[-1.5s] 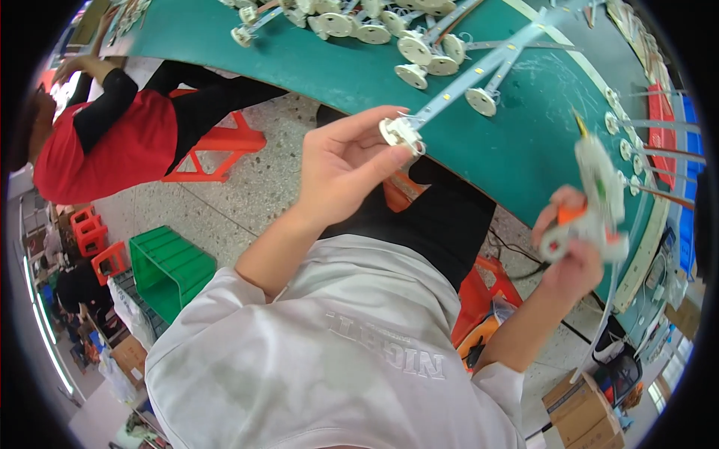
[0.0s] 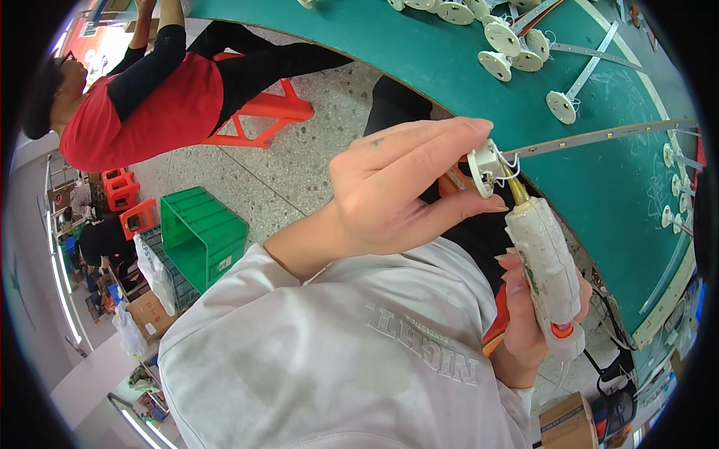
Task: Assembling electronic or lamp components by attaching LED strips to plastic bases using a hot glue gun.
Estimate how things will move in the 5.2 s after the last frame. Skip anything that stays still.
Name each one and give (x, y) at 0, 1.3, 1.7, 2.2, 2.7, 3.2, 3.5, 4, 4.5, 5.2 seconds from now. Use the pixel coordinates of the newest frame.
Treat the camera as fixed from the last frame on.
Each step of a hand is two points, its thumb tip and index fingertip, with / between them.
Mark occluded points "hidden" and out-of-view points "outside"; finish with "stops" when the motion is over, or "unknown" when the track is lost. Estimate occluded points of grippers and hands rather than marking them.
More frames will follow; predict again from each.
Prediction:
white hot glue gun: (545, 264) (540, 269) (537, 273) (535, 277) (536, 285) (536, 284) (533, 281) (533, 282) (623, 197) (626, 188)
LED strip with round white base: (579, 140) (579, 145) (585, 154) (592, 156) (595, 173) (600, 181) (593, 178) (592, 142) (542, 39) (676, 263)
left hand: (483, 200)/(475, 124) (471, 199)/(467, 117) (470, 209)/(469, 119) (472, 201)/(478, 121) (454, 154)/(495, 146) (448, 156)/(492, 154) (445, 161)/(488, 153) (446, 145)/(494, 137) (429, 104)/(464, 80) (557, 221)/(586, 167)
right hand: (508, 284)/(516, 261) (513, 290)/(521, 268) (508, 297)/(517, 279) (504, 297)/(517, 284) (506, 306)/(522, 287) (504, 306)/(518, 292) (503, 305)/(515, 289) (501, 309)/(518, 287) (614, 214)/(626, 204) (639, 218)/(640, 209)

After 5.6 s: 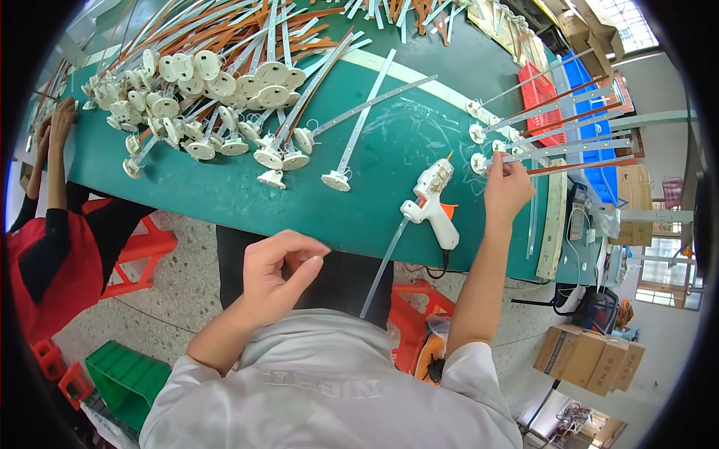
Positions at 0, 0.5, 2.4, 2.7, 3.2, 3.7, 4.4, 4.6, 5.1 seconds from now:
white hot glue gun: (430, 198) (430, 198) (430, 198) (430, 198) (430, 198) (430, 198) (430, 198) (431, 200) (431, 266)
LED strip with round white base: (550, 152) (550, 158) (569, 193) (562, 191) stops
LED strip with round white base: (366, 104) (366, 104) (366, 104) (366, 104) (366, 104) (366, 104) (386, 84) (407, 100) (363, 155)
left hand: (316, 262)/(321, 249) (295, 248)/(269, 270) unknown
right hand: (497, 154)/(501, 155) (503, 172)/(522, 173) (515, 197)/(529, 199) (496, 187)/(509, 188) (494, 182)/(508, 186) (402, 184)/(409, 174) (438, 236)/(443, 232) (444, 234)/(454, 197) (432, 298)/(424, 262)

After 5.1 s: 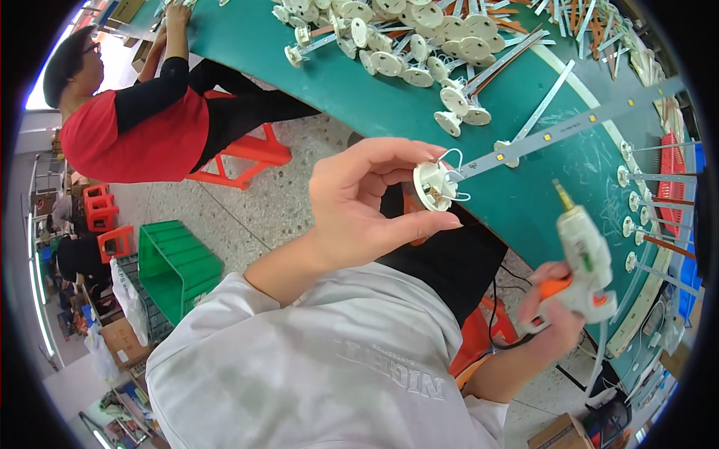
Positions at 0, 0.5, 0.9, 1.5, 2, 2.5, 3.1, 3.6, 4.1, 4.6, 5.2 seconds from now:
white hot glue gun: (584, 264) (510, 299) (502, 292) (505, 302) (507, 305) stops
LED strip with round white base: (550, 136) (542, 202) (540, 213) (538, 216) (537, 222) (536, 222) (535, 224) (534, 217) (537, 218) (532, 204) (529, 200)
left hand: (441, 231)/(422, 147) (435, 240)/(436, 175) (438, 249)/(443, 189) (432, 265)/(440, 182) (434, 272)/(445, 186) (433, 272)/(443, 186) (440, 259)/(447, 183) (423, 219)/(461, 194) (423, 209)/(458, 197) stops
right hand: (546, 307)/(555, 268) (469, 317)/(483, 291) (475, 311)/(501, 292) (476, 316)/(509, 295) (482, 316)/(510, 296) (477, 318)/(507, 295) (479, 322)/(510, 301) (473, 328)/(496, 304) (477, 325)/(505, 300) (474, 327)/(491, 303) (479, 326)/(497, 305)

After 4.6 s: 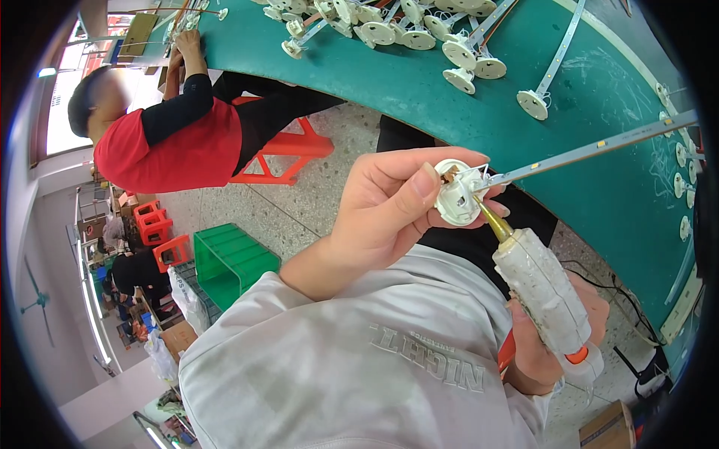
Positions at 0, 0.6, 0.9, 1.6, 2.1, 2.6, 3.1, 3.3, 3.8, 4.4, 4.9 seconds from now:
white hot glue gun: (543, 290) (550, 288) (544, 301) (565, 254) (609, 141) stops
LED strip with round white base: (567, 158) (565, 155) (561, 161) (434, 81) (595, 84) hidden hidden hidden hidden (679, 325) (664, 362)
left hand: (420, 166)/(478, 150) (422, 169)/(479, 153) (417, 175)/(481, 165) (362, 118)/(402, 84) (443, 143)/(468, 123) (559, 260)/(582, 181) (436, 427)/(443, 430) (444, 395)/(433, 392) (563, 238)/(561, 230) (616, 221)/(629, 200) (620, 246)/(627, 232)
right hand: (512, 312)/(530, 283) (518, 311)/(537, 285) (517, 320)/(534, 293) (553, 276)/(564, 250) (604, 172)/(629, 153) (655, 229)/(655, 225) (689, 211)/(688, 222) (686, 211)/(688, 223) (683, 238)/(688, 241) (631, 294)/(637, 286) (606, 318)/(616, 299)

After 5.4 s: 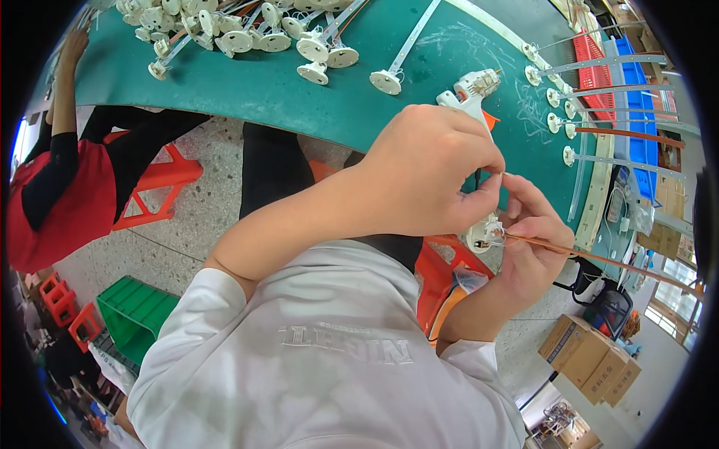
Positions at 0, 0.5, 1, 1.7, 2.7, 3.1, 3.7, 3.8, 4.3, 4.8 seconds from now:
LED strip with round white base: (584, 255) (586, 257) (588, 256) (555, 234) (550, 217) (562, 236) (568, 291) (571, 295) (584, 314) (556, 346)
left hand: (482, 178)/(490, 169) (475, 163)/(479, 156) (456, 167)/(474, 144) (296, 127)/(305, 131) (233, 139)/(240, 172) (314, 191)/(318, 173) (401, 217)/(414, 205) (353, 183)/(357, 172) (191, 144)/(191, 135) (194, 130)/(193, 121)
right hand: (503, 247)/(508, 227) (521, 249)/(524, 232) (521, 242)/(524, 235) (488, 235)/(491, 226) (502, 229)/(500, 226) (497, 250)/(500, 239) (494, 302)/(502, 285) (501, 303)/(512, 286) (520, 316)/(535, 300) (496, 310)/(518, 309)

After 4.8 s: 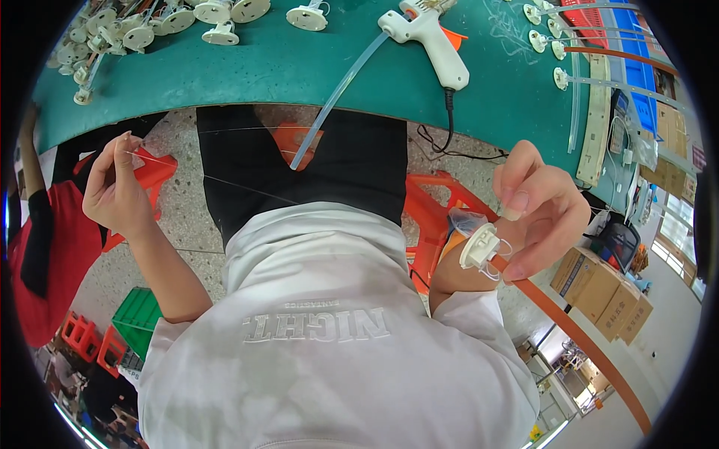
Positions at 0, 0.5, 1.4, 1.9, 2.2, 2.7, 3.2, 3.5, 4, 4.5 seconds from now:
LED strip with round white base: (567, 326) (584, 277) (616, 225) (600, 204) (598, 205) (550, 135) (579, 174) (578, 179) (592, 96) (583, 88)
left hand: (123, 142)/(121, 133) (115, 181)/(120, 181) (181, 232)/(180, 235) (199, 225)/(181, 220) (194, 210)/(167, 188) (352, 217)/(315, 110) (162, 131)/(235, 100) (147, 118)/(160, 140) (214, 149)/(172, 165) (256, 157)/(203, 166)
right hand: (491, 276)/(517, 278) (520, 268)/(541, 255) (628, 235)/(641, 223) (603, 198)/(608, 211) (584, 192)/(583, 196) (457, 156)/(463, 142) (506, 207)/(495, 197) (501, 225)/(495, 209) (527, 81)/(531, 75) (516, 93)/(532, 86)

